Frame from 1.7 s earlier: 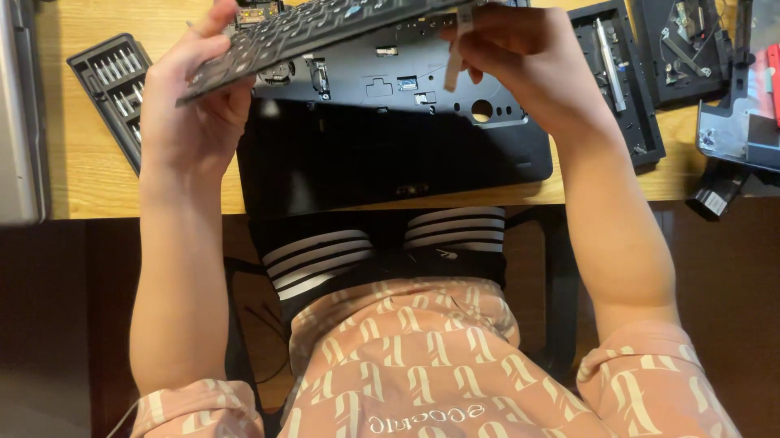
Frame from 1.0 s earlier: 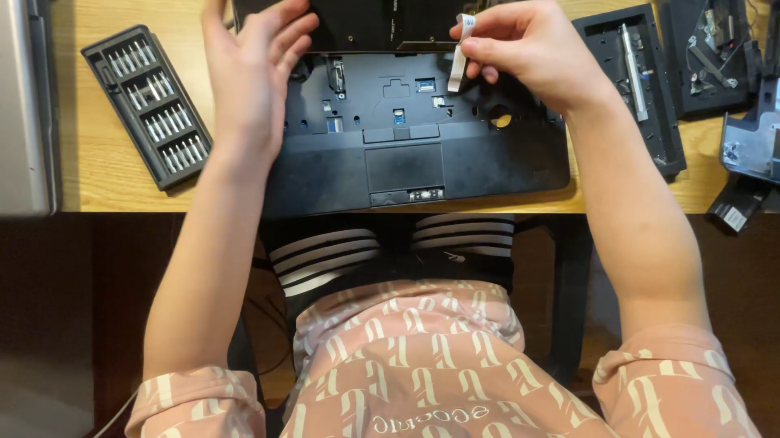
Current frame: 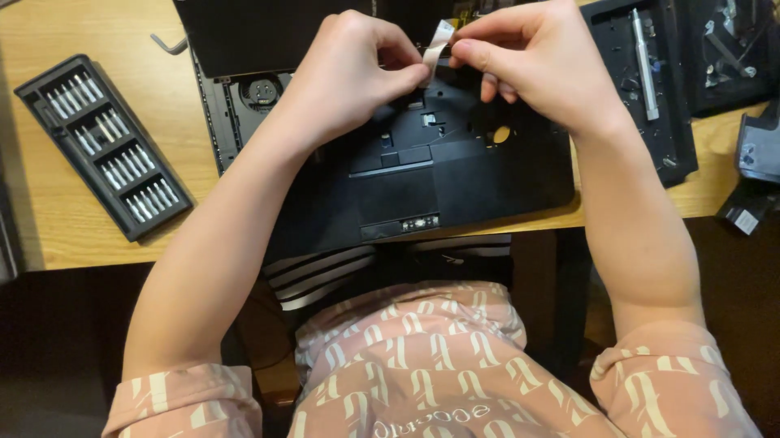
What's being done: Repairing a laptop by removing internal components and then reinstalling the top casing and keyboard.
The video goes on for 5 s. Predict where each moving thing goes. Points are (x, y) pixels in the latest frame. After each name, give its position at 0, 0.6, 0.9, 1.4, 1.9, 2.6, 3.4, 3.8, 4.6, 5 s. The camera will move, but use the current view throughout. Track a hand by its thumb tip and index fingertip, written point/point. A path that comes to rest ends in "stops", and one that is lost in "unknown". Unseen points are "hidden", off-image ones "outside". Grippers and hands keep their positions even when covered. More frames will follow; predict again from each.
yellow and blue screwdriver: hidden (574, 88) (582, 73) (642, 25) (533, 88) (519, 89) (544, 71) (542, 71) (537, 79) (535, 81)
white keyboard ribbon cable: (435, 51) (415, 37) (419, 25) (422, 31) (421, 41) (434, 61) (435, 74) (435, 74) stops
left hand: (423, 68)/(417, 60) (409, 58)/(402, 65) (411, 50)/(405, 54) (410, 57)/(403, 63) (414, 62)/(408, 71) (423, 84)/(415, 87) (423, 100)/(413, 96) (423, 104)/(414, 99) (420, 106)/(413, 102) (422, 109)/(413, 109)
right hand: (468, 46)/(461, 42) (621, 79)/(629, 71) (577, 84)/(594, 71) (652, 36)/(670, 16) (530, 73)/(509, 63) (490, 102)/(478, 103) (513, 75)/(505, 78) (511, 76)/(502, 80) (507, 84)/(499, 89) (504, 90)/(496, 94)

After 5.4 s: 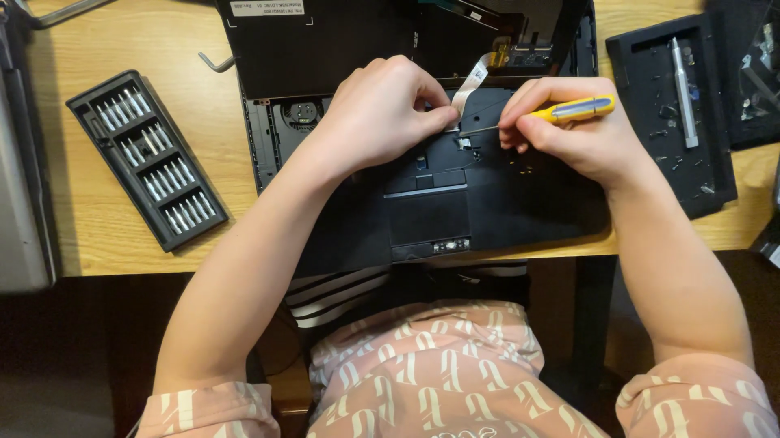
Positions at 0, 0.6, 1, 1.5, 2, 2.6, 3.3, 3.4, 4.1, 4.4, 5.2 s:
yellow and blue screwdriver: (551, 117) (547, 120) (546, 109) (551, 90) (550, 87) (552, 90) (535, 145) (535, 144) (537, 137) (542, 130) (729, 55)
white keyboard ribbon cable: (467, 86) (467, 87) (469, 87) (470, 88) (471, 87) (469, 88) (466, 86) (466, 86) (466, 86) (470, 86) (458, 137)
left hand: (451, 116)/(442, 113) (451, 116)/(443, 112) (451, 114)/(443, 109) (448, 119)/(441, 113) (450, 119)/(441, 114) (451, 117)/(439, 112) (447, 115)/(443, 106) (447, 115)/(443, 107) (447, 116)/(441, 109) (447, 113)/(442, 105) (240, 18)/(243, 59)
right hand: (523, 121)/(513, 123) (515, 129)/(507, 129) (516, 117)/(506, 116) (519, 89)/(504, 100) (516, 88)/(502, 102) (519, 88)/(505, 102) (508, 142)/(495, 138) (508, 141)/(496, 137) (507, 130)/(495, 131) (509, 121)/(494, 130) (706, 35)/(678, 74)

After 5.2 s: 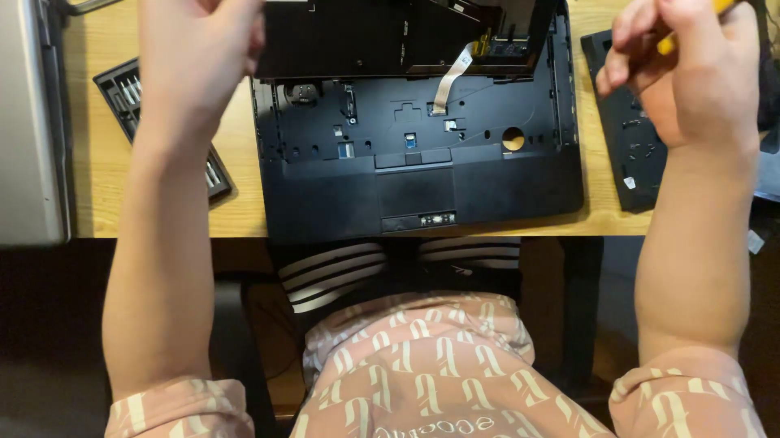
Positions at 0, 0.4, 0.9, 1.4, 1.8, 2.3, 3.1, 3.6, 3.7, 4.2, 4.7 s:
black laptop keyboard: (396, 30) (394, 28) (394, 31) (400, 33) (415, 65) (413, 76) (404, 53) (412, 59) (413, 62) stops
yellow and blue screwdriver: (689, 27) (576, 18) (589, 37) (605, 59) (610, 55) (598, 57) (591, 50) (593, 54) (595, 55) (593, 51) (580, 77)
left hand: outside/(264, 23) (248, 11)/(237, 4) (238, 8)/(241, 19) (178, 10)/(229, 44) (246, 59)/(261, 66) (272, 81)/(247, 45) (294, 82)/(246, 11) (303, 89)/(260, 23) (305, 90)/(262, 25) (304, 92)/(262, 26) (357, 144)/(368, 107)
right hand: (667, 10)/(646, 46) (547, 12)/(551, 12) (553, 3)/(556, 33) (592, 17)/(575, 31) (582, 52)/(567, 48) (564, 72)/(570, 45) (554, 73)/(573, 10) (556, 77)/(567, 29) (557, 78)/(569, 30) (556, 79)/(574, 32) (541, 100)/(567, 48)

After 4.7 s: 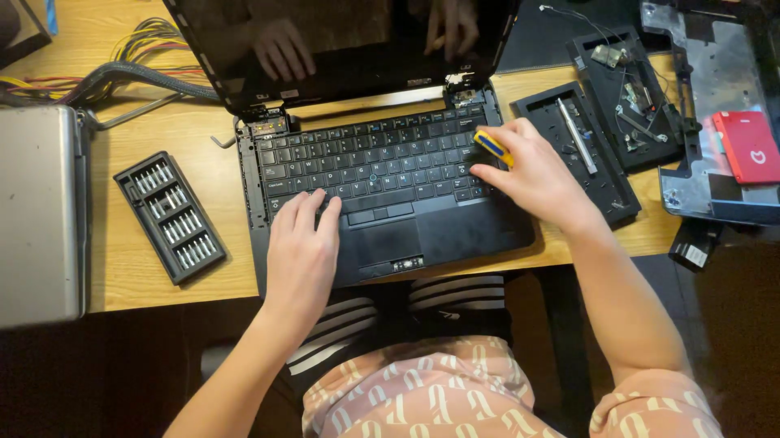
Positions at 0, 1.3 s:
yellow and blue screwdriver: (497, 150) (406, 146)
left hand: (334, 230)/(337, 200) (365, 150)/(348, 133)
right hand: (474, 170)/(482, 132) (397, 162)/(411, 140)

